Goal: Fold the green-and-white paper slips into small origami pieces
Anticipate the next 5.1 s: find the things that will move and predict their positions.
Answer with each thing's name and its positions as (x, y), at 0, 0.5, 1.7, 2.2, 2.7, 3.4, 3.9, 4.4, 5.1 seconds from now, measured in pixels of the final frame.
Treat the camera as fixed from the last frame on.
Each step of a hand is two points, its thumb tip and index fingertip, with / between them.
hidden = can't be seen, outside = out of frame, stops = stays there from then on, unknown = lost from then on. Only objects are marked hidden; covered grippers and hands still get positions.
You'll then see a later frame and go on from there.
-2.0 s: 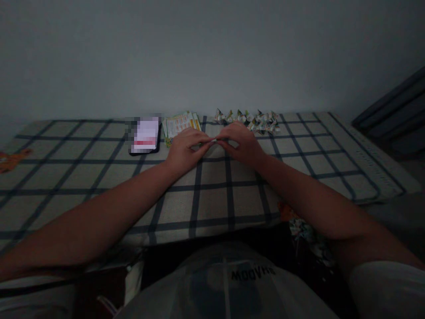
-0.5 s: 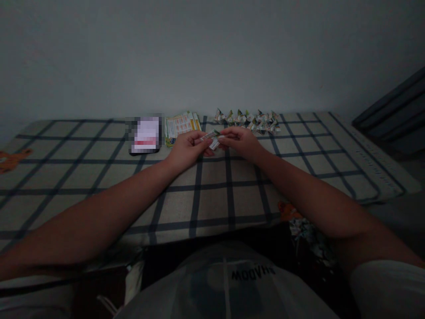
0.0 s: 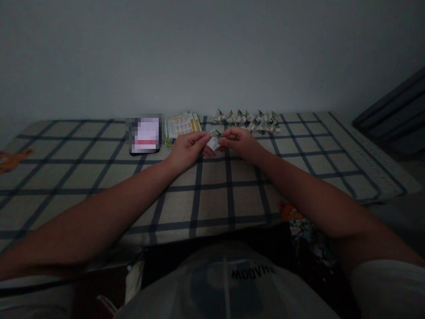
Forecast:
left hand: (214, 137)/(215, 142) (215, 141)/(215, 137) (215, 141)/(209, 135) (215, 140)/(213, 137) (217, 147)/(211, 133) (211, 139)/(208, 133) (212, 140)/(209, 135) (211, 141)/(209, 139) (214, 144)/(209, 126)
right hand: (217, 142)/(219, 139) (218, 139)/(218, 137) (215, 155)/(212, 147) (217, 147)/(217, 146) (218, 142)/(218, 139) (221, 139)/(221, 136) (225, 137)/(222, 135) (225, 139)/(222, 138) (222, 143)/(220, 142)

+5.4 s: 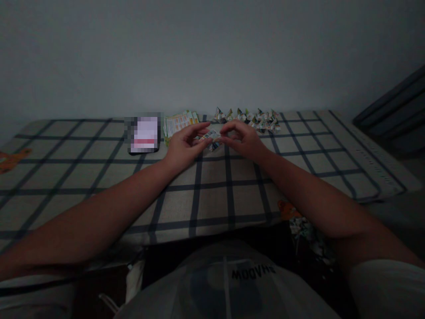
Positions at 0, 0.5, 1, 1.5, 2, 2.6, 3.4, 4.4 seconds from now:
small folded green-and-white paper slip: (213, 139) (216, 143) (217, 141) (216, 145) (216, 147) (215, 144) (215, 149) (217, 142)
left hand: (213, 142)/(209, 125) (216, 145)/(212, 127) (214, 140)/(212, 141) (213, 142)/(211, 145) (216, 144)/(212, 148) (214, 142)/(209, 147) (216, 143)/(211, 153) (217, 144)/(213, 147)
right hand: (220, 143)/(220, 136) (218, 141)/(221, 142) (221, 135)/(223, 137) (219, 138)/(221, 141) (216, 142)/(218, 144) (215, 142)/(219, 145) (218, 142)/(223, 150) unknown

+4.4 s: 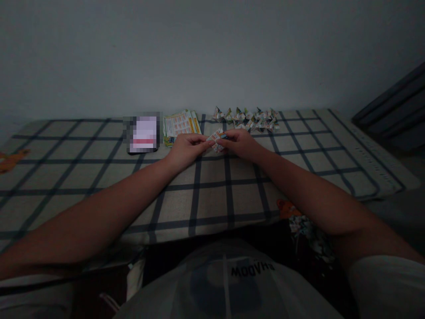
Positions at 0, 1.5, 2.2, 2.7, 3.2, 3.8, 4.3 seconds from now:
left hand: (216, 143)/(213, 146) (212, 141)/(206, 150) (209, 135)/(206, 148) (215, 143)/(212, 145) (210, 137)/(213, 131) (213, 140)/(210, 137) (217, 145)/(216, 135)

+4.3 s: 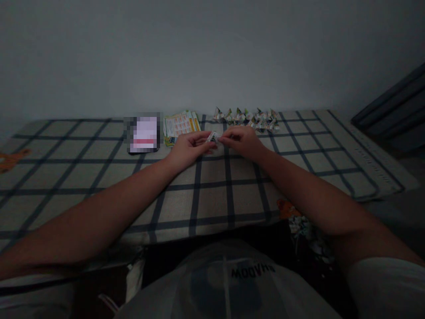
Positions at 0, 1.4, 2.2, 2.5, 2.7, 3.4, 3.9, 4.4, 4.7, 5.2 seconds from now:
small folded green-and-white paper slip: (214, 139) (214, 144) (216, 142) (216, 141) (215, 140) (214, 140) (213, 137) (210, 135) (210, 135) (218, 148)
left hand: (217, 145)/(216, 136) (214, 142)/(212, 147) (214, 143)/(213, 148) (214, 141)/(213, 147) (215, 140)/(213, 147) (212, 142)/(210, 149) (211, 138)/(210, 146) (208, 136)/(208, 143) (208, 136)/(208, 143) (215, 147)/(213, 153)

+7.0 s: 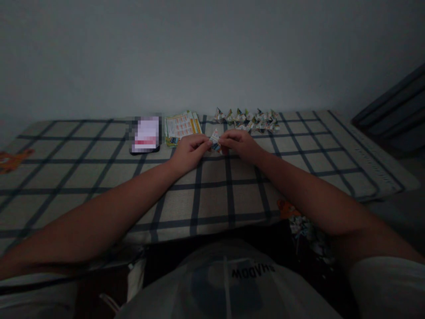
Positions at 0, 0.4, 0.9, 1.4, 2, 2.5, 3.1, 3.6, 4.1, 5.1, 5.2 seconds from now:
small folded green-and-white paper slip: (215, 143) (215, 143) (218, 148) (219, 149) (217, 144) (216, 140) (213, 135) (218, 131) (215, 124) stops
left hand: (213, 143)/(210, 153) (214, 143)/(209, 154) (216, 146)/(213, 155) (217, 148)/(211, 157) (215, 143)/(213, 149) (211, 139)/(211, 147) (208, 135)/(210, 141) (219, 135)/(218, 126) (217, 122)/(217, 118) (221, 128)/(222, 122) (220, 128)/(221, 123)
right hand: (218, 139)/(222, 148) (216, 144)/(224, 152) (217, 142)/(225, 152) (219, 135)/(226, 153) (216, 139)/(228, 150) (215, 141)/(224, 151) (216, 144)/(223, 152) (217, 143)/(221, 147) (217, 124)/(212, 116) (219, 132)/(211, 121) (219, 132)/(211, 121)

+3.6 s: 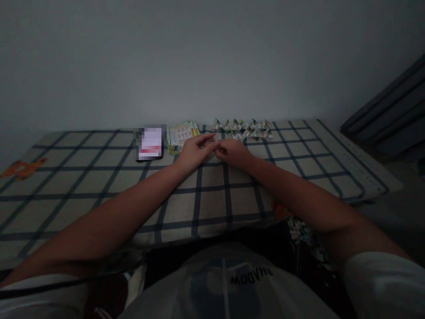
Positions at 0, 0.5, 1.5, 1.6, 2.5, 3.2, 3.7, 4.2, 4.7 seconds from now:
left hand: (218, 143)/(216, 135) (216, 131)/(216, 127) (220, 136)/(221, 131) (219, 136)/(220, 131) (216, 141)/(218, 129) (219, 140)/(216, 126) (217, 135)/(214, 126) (217, 133)/(214, 135) (218, 135)/(211, 139)
right hand: (216, 150)/(220, 153) (216, 133)/(212, 126) (218, 139)/(211, 129) (218, 139)/(211, 130) unknown

